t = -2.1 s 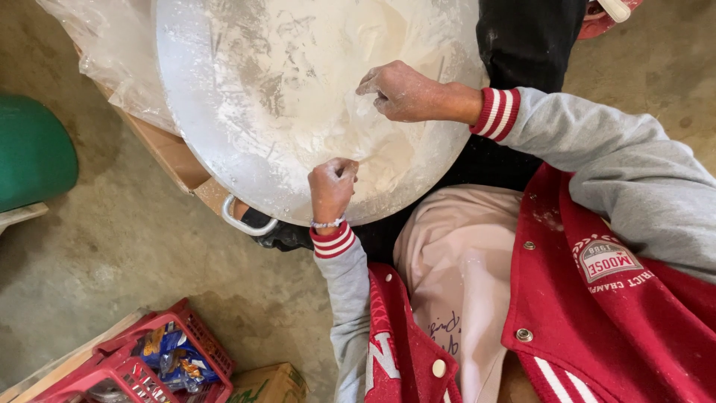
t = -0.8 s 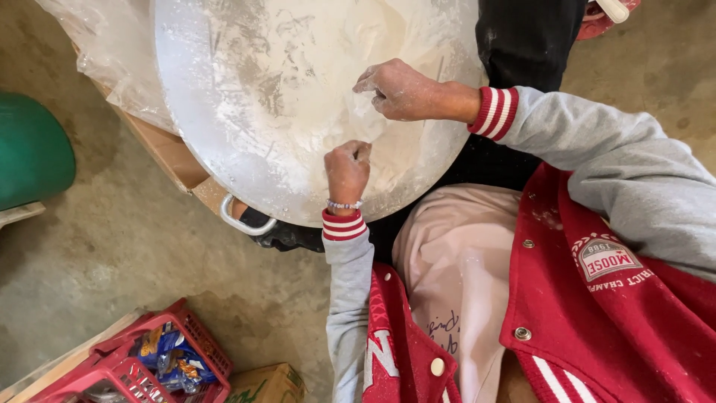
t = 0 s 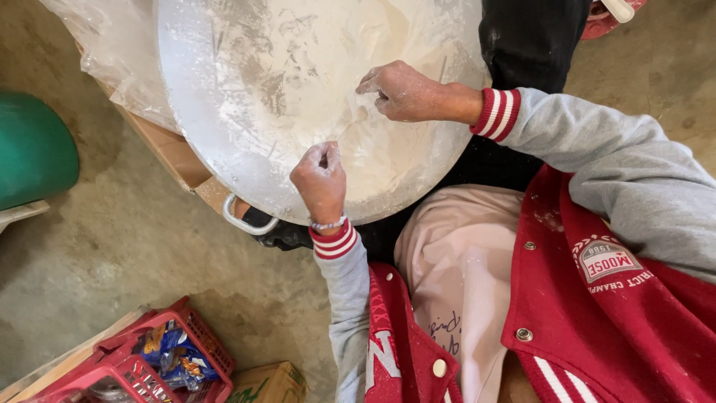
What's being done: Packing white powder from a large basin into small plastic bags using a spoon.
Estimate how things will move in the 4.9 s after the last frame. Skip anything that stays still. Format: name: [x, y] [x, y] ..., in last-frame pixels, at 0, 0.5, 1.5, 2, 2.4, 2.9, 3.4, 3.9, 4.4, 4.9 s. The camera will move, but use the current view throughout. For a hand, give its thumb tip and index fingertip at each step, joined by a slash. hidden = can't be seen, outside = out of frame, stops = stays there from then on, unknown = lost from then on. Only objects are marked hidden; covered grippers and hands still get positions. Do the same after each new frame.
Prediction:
small white plastic spoon: [346, 125] [344, 140] [358, 151] [355, 113] [332, 125] [320, 136] [342, 133] [380, 150] [357, 174] [338, 153]
small clear plastic bag: [364, 98] [366, 99] [365, 101] [365, 100] [368, 97] [357, 44] [371, 45] [378, 129] [351, 126] [354, 121]
left hand: [334, 143]/[335, 146] [330, 154]/[330, 154] [343, 164]/[345, 164] [348, 134]/[347, 132] [321, 152]/[321, 152] [308, 162]/[308, 161] [329, 155]/[331, 153] [365, 159]/[372, 157] [339, 184]/[347, 190] [320, 172]/[326, 175]
right hand: [386, 95]/[359, 91] [388, 95]/[360, 90] [389, 96]/[360, 92] [380, 105]/[355, 96] [389, 93]/[370, 105] [359, 18]/[344, 6] [370, 45]/[352, 35] [396, 125]/[366, 131] [366, 125]/[338, 122] [371, 119]/[343, 116]

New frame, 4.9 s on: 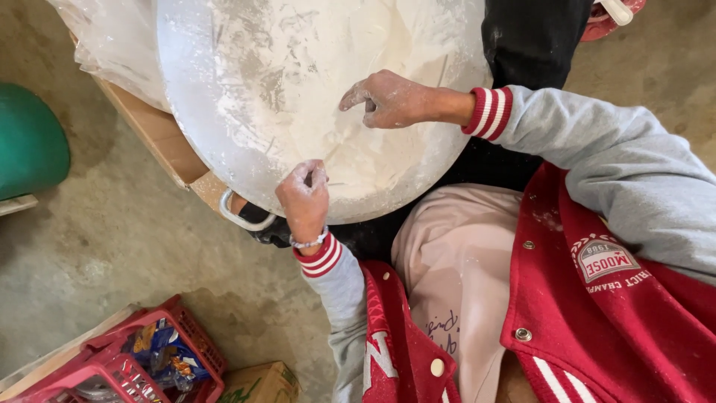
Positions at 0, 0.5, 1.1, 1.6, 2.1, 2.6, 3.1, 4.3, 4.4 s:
small white plastic spoon: [337, 148] [332, 127] [362, 131] [359, 151] [346, 117] [346, 136] [364, 151] [339, 126] [336, 133]
small clear plastic bag: [354, 115] [361, 87] [372, 81] [370, 82] [365, 89] [370, 84] [374, 84] stops
left hand: [318, 166]/[324, 169] [315, 155]/[314, 151] [349, 146]/[354, 144] [342, 160]/[349, 160] [332, 143]/[331, 135] [327, 157]/[332, 157] [356, 161]/[359, 157] [320, 152]/[321, 148] [319, 158]/[323, 152]
right hand: [372, 114]/[343, 110] [376, 96]/[355, 89] [384, 92]/[361, 79] [386, 92]/[360, 80] [380, 97]/[355, 86] [386, 93]/[360, 80] [391, 92]/[366, 79] stops

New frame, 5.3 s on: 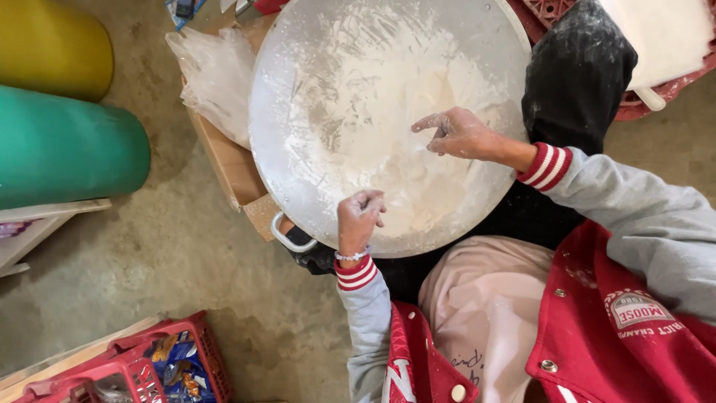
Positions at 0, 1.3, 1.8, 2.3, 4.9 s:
small white plastic spoon: [392, 193] [370, 179] [374, 188] stops
small clear plastic bag: [423, 139] [410, 129] [412, 101] [413, 67] [414, 91]
left hand: [379, 201]/[383, 194] [355, 200]/[355, 198] [363, 208]/[363, 205] stops
right hand: [433, 149]/[415, 131] [412, 108]/[406, 111] unknown

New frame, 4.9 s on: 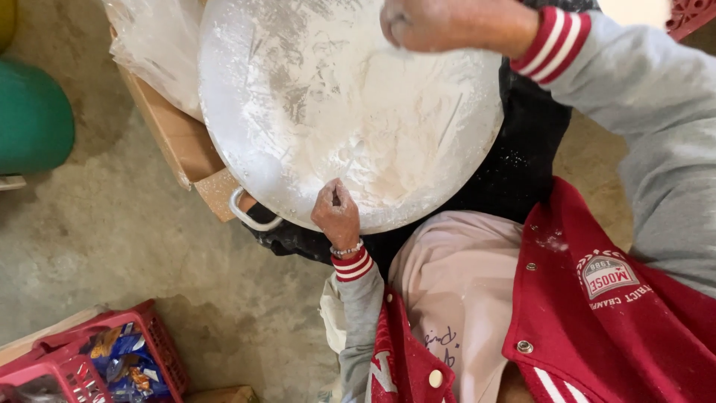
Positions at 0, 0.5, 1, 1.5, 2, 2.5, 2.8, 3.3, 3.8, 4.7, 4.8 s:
small white plastic spoon: [347, 163] [346, 160] [345, 160] [354, 167] [352, 176] [332, 179] [333, 159] [315, 165] [350, 177] [340, 151] [337, 153]
small clear plastic bag: [394, 53] [400, 125] [390, 121] [370, 122] [363, 134] [358, 140] [361, 132] stops
left hand: [337, 184]/[337, 181] [335, 177]/[338, 175] [333, 174]/[340, 176] [337, 178]/[343, 177] [332, 189]/[336, 185] [311, 197]/[313, 191] [313, 179]/[315, 175] [299, 186]/[302, 180] [334, 190]/[340, 189] [321, 173]/[324, 166] [316, 174]/[319, 166]
right hand: [403, 38]/[399, 62] [407, 149]/[411, 159] [400, 136]/[380, 119] [375, 138]/[372, 141] [375, 137]/[352, 140] [364, 144]/[353, 147] [365, 141]/[359, 140] [367, 137]/[361, 132] [370, 145]/[358, 135] [371, 139]/[358, 131] [372, 139]/[360, 134]

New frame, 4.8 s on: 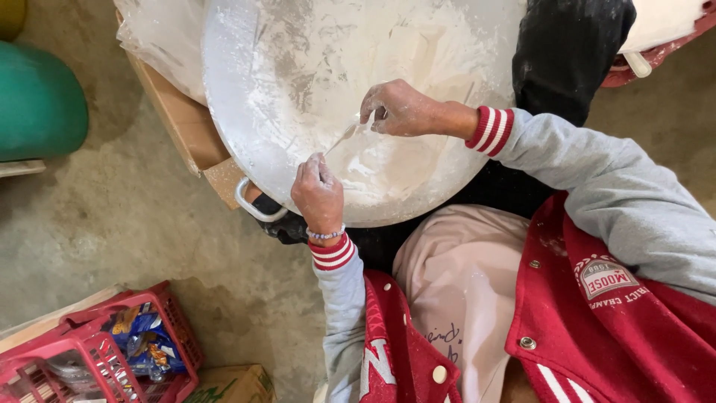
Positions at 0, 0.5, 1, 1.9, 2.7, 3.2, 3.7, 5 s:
small white plastic spoon: [339, 141] [323, 131] [354, 147] [343, 147] [322, 134] [365, 144] [353, 143] [358, 123]
small clear plastic bag: [365, 122] [369, 85] [376, 87] [367, 106] [376, 92] [378, 95] [376, 95] [386, 50]
left hand: [318, 163]/[321, 155] [300, 163]/[303, 155] [343, 157]/[347, 152] [315, 161]/[321, 158] [308, 152]/[309, 145] [352, 151]/[358, 149] [327, 155]/[335, 153] [343, 139]/[343, 132]
right hand: [375, 126]/[363, 121] [395, 74]/[369, 77] [392, 87]/[374, 82] [379, 109]/[362, 99] [388, 95]/[373, 84] [392, 98]/[375, 90] [388, 99]/[373, 90] [393, 52]/[386, 34]

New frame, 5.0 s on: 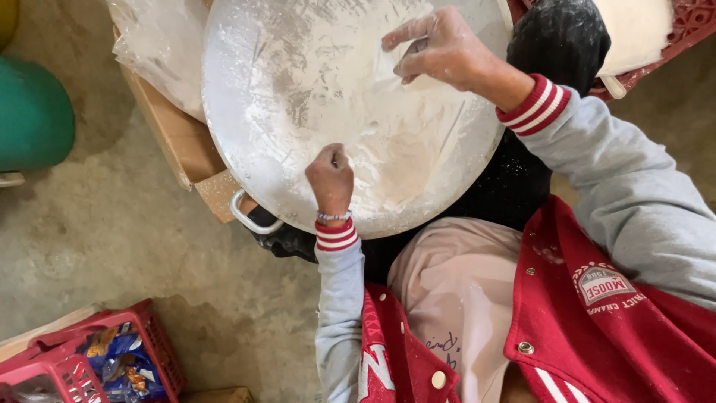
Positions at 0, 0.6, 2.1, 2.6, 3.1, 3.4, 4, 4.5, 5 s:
small white plastic spoon: [356, 137] [384, 171] [340, 128] [345, 144] [362, 160] [369, 169] [375, 176] [338, 173] [309, 151]
small clear plastic bag: [388, 67] [387, 106] [389, 73] [397, 58] [404, 44] [394, 56] [349, 126] [338, 127] [339, 128]
left hand: [341, 152]/[341, 145] [370, 170]/[378, 170] [318, 157]/[320, 150] [326, 162]/[329, 159] [350, 169]/[357, 180] [360, 180]/[365, 173] [355, 186]/[360, 187] [312, 191]/[315, 184] [288, 178]/[291, 172]
right hand: [394, 69]/[388, 52] [395, 114]/[382, 103] [390, 66]/[395, 61] unknown

